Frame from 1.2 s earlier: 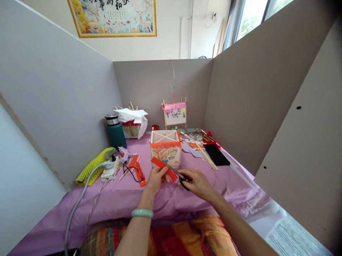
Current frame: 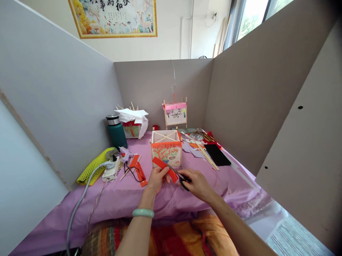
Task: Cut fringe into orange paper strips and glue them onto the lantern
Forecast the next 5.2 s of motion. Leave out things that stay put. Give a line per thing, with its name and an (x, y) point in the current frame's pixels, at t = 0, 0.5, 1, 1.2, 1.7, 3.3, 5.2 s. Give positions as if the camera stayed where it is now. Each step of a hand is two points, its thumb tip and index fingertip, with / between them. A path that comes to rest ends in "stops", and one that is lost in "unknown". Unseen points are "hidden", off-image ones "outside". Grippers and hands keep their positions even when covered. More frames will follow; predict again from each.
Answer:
black-handled scissors: (181, 177) (180, 177) (204, 171) (203, 168) stops
orange paper strip: (165, 169) (166, 169) (164, 167) (165, 167) (152, 164) (164, 163) (173, 162)
paper lantern with orange fringe: (166, 149) (166, 149) (166, 149) (166, 149) (166, 149) (162, 143) (162, 143)
left hand: (170, 168)/(170, 172) (170, 167)/(170, 172) (168, 165)/(167, 168) (168, 165)/(167, 169) (156, 162)/(155, 164) (169, 163)/(168, 168) (146, 155)/(145, 164)
right hand: (181, 181)/(176, 175) (184, 180)/(177, 174) (207, 174)/(206, 161) (205, 168)/(204, 169) (180, 166)/(180, 164) (169, 168)/(168, 171) (178, 168)/(178, 175)

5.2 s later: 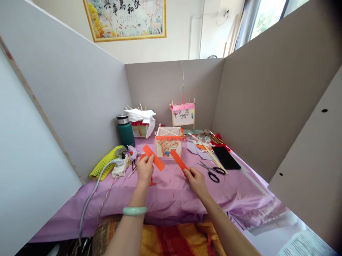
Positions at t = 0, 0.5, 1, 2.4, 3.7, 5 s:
orange paper strip: (180, 162) (178, 165) (177, 167) (170, 160) (171, 161) (178, 162)
orange paper strip: (153, 158) (151, 165) hidden (152, 150) stops
creased orange paper strip: (151, 181) (151, 181) hidden (151, 154) stops
left hand: (154, 154)/(153, 163) (151, 162)/(149, 162) unknown
right hand: (185, 168)/(185, 175) (184, 171)/(184, 176) (183, 173)/(184, 178) (173, 167)/(174, 170) (179, 170)/(180, 174) (189, 162)/(188, 167)

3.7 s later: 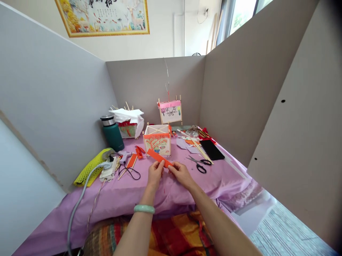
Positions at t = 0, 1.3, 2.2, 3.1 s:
orange paper strip: (160, 159) (166, 159) (163, 163) (169, 174)
left hand: (165, 161)/(164, 166) (165, 160)/(166, 166) (164, 160)/(164, 168) (175, 169)/(172, 171)
right hand: (168, 166)/(170, 171) (177, 158)/(177, 163) (172, 163)/(171, 165) (174, 162)/(175, 166)

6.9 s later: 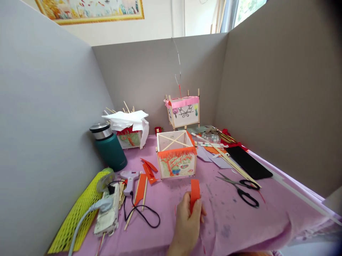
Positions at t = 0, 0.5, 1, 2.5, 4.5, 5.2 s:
black-handled scissors: (239, 187) (239, 187) (239, 187) (285, 194) (226, 193) (226, 192)
orange paper strip: (195, 197) (193, 202) (199, 211) (198, 230) (170, 218) (194, 237)
left hand: (200, 197)/(202, 202) (197, 197)/(198, 204) (205, 203)/(201, 196) (202, 206)/(198, 204) (169, 226)/(172, 225) (201, 253)/(197, 241)

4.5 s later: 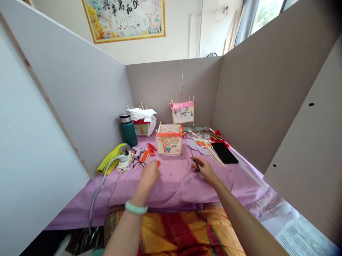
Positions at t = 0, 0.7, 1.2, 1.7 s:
orange paper strip: (157, 165) (170, 180) (163, 185) (142, 192)
left hand: (156, 169)/(158, 167) (172, 186)/(171, 183) (163, 188)/(161, 179) (147, 174)/(147, 176)

